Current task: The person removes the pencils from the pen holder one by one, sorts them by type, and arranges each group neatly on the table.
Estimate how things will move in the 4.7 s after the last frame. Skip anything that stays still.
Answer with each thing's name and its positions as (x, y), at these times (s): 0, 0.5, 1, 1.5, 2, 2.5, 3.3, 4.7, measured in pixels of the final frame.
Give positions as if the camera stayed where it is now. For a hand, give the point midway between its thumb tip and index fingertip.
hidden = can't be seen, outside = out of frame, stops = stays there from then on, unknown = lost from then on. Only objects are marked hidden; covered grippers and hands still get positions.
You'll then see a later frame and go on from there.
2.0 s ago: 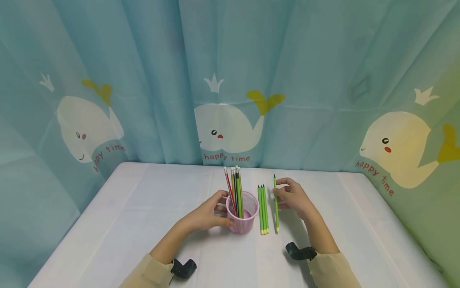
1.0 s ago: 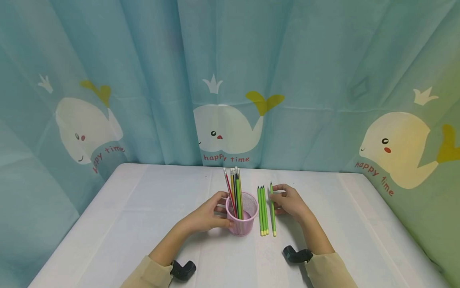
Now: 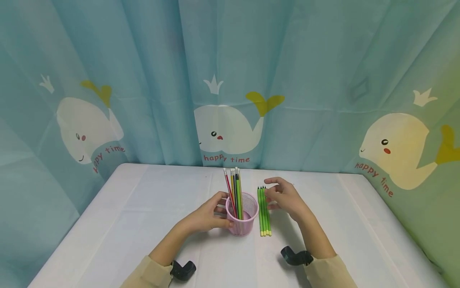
green pencil: (239, 197) (239, 197) (239, 197) (242, 197) (246, 195) (251, 194) (260, 186) (278, 183)
right hand: (265, 187) (255, 185) (241, 191) (242, 194) (245, 192) (253, 184) (262, 179) (280, 170)

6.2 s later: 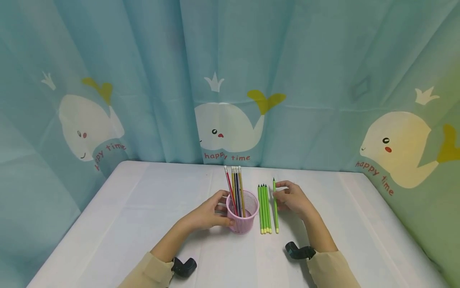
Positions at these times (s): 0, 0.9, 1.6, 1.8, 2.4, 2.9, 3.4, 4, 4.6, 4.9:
red pencil: (231, 190) (231, 190) (231, 190) (231, 191) (228, 187) (213, 174) (200, 174) (201, 188) (201, 195) (204, 202)
left hand: (233, 211) (232, 209) (231, 193) (233, 193) (229, 186) (212, 170) (199, 163) (202, 177) (204, 185) (207, 191)
right hand: (274, 190) (264, 192) (249, 205) (248, 207) stops

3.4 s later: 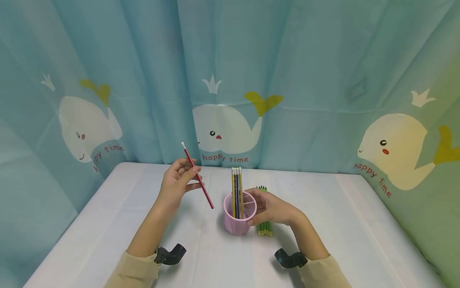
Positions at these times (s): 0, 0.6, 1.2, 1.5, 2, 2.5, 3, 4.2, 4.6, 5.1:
red pencil: (198, 175) (199, 189) (198, 196) (201, 204) (204, 209) (203, 214) stops
left hand: (196, 165) (200, 178) (202, 186) (204, 193) (207, 197) (206, 202) (206, 203) (235, 201) (236, 202) (233, 199)

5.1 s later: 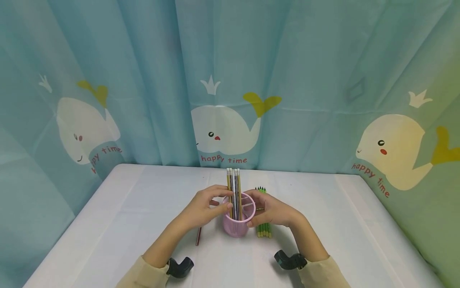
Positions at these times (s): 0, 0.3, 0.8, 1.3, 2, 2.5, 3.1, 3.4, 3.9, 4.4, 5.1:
yellow pencil: (230, 194) (226, 191) (221, 186) (213, 181) (201, 183) (195, 187) (193, 197) (191, 201) (191, 208) (192, 210) (190, 214)
left hand: (232, 200) (229, 196) (222, 187) (210, 178) (200, 178) (199, 175) (196, 183) (195, 187) (197, 193) (196, 196) (195, 201)

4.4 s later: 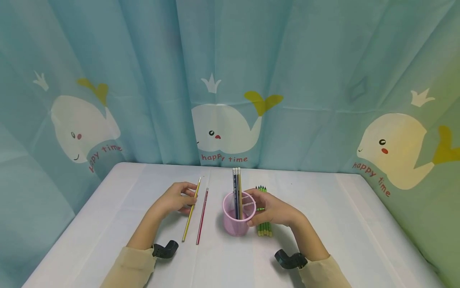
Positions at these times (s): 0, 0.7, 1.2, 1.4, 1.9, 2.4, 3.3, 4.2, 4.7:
left hand: (196, 195) (195, 200) (195, 198) (196, 194) (214, 190) (228, 194) (238, 201) (234, 197) (232, 192)

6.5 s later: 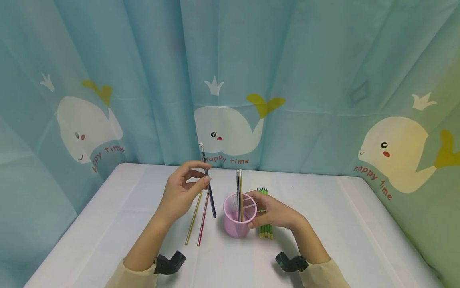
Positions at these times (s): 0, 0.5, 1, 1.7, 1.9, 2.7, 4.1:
dark blue pencil: (208, 180) (202, 178) (194, 179) (190, 186) (189, 188) (187, 201) (185, 213)
left hand: (208, 173) (196, 162) (188, 162) (188, 169) (188, 171) (190, 184) (190, 197)

